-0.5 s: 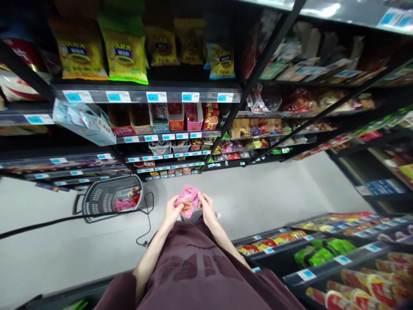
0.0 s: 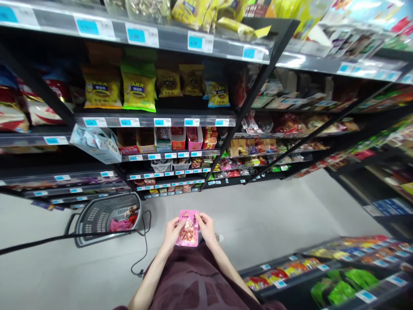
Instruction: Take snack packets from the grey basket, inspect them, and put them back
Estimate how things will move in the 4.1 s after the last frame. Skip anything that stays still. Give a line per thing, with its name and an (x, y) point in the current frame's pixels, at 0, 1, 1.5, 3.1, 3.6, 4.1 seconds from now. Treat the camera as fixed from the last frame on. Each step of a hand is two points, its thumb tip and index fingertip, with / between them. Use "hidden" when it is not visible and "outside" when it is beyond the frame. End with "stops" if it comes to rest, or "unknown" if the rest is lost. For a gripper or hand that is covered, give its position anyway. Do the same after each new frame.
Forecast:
pink snack packet: (188, 228) (205, 196) (234, 178) hidden hidden (192, 139)
left hand: (187, 220)/(189, 220) (208, 198)/(205, 200) (234, 178)/(234, 178) (197, 148)/(199, 147) (198, 150)/(199, 148) (202, 159)/(205, 157)
right hand: (196, 215)/(193, 219) (209, 199)/(207, 197) (235, 178)/(233, 178) unknown

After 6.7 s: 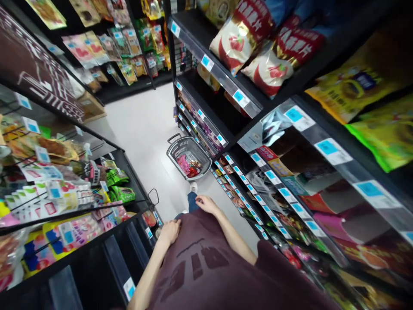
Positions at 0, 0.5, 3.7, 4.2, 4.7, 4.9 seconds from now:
pink snack packet: hidden hidden (176, 179) (196, 238) (214, 234) (220, 216)
left hand: (179, 226)/(180, 224) (189, 195)/(190, 196) (176, 178)/(177, 175) (198, 235)/(198, 233) (223, 234)/(219, 231) (226, 213)/(220, 211)
right hand: (197, 202)/(195, 200) (198, 164)/(198, 164) (178, 183)/(177, 180) (200, 239)/(197, 237) (222, 234)/(215, 231) (225, 214)/(219, 220)

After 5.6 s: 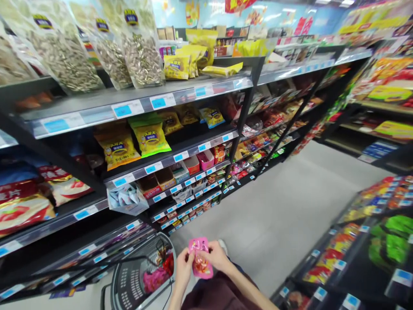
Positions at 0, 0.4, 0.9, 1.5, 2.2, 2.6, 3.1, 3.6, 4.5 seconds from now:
pink snack packet: (201, 258) (215, 235) (237, 212) (241, 211) (240, 209) (239, 209) (240, 209) (241, 211) (240, 207)
left hand: (195, 249)/(197, 253) (209, 224)/(212, 226) (234, 201)/(234, 207) (236, 201)/(236, 210) (236, 203)/(235, 209) (234, 202)/(235, 210) (235, 205)/(235, 209) (237, 209)/(236, 210) (240, 208)/(236, 206)
right hand: (199, 250)/(205, 256) (212, 230)/(215, 234) (237, 205)/(241, 211) (240, 201)/(242, 208) (240, 199)/(244, 207) (240, 200)/(241, 208) (241, 199)/(241, 206) stops

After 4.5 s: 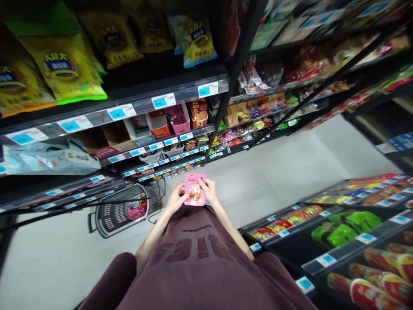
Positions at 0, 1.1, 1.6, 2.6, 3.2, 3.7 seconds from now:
pink snack packet: (195, 189) (196, 181) (201, 179) (201, 178) (186, 172) (193, 180)
left hand: (191, 192)/(191, 188) (193, 187)/(189, 176) (195, 192)/(197, 181) (194, 192)/(197, 183) (187, 178)/(184, 174) (191, 182)/(189, 178)
right hand: (199, 180)/(201, 187) (201, 172)/(200, 177) (205, 172)/(202, 174) (201, 175)/(201, 174) (195, 179)/(193, 173) (195, 179)/(198, 173)

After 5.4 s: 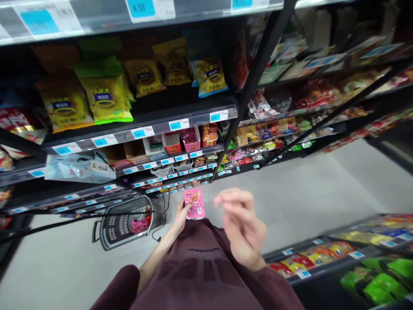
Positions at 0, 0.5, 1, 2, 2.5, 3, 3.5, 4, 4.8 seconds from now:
pink snack packet: hidden hidden (192, 203) (200, 208) (200, 202) (201, 201) (199, 204) (196, 200) (203, 194)

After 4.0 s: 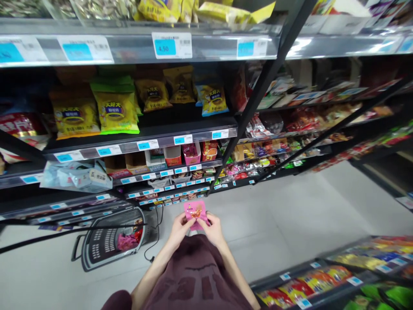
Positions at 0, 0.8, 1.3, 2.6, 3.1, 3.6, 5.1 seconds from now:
pink snack packet: (196, 214) (203, 209) (193, 211) (193, 221) (196, 219) (197, 217) (205, 219)
left hand: (196, 219)/(196, 215) (200, 227)/(200, 212) (191, 214)/(189, 208) (191, 220)/(190, 218) (193, 221)/(192, 217) (193, 222)/(190, 219) (199, 233)/(198, 230)
right hand: (199, 219)/(201, 225) (205, 213)/(204, 213) (204, 214)/(208, 210) (197, 217)/(199, 213) (201, 217)/(205, 211) (203, 215)/(205, 211) (209, 214)/(209, 213)

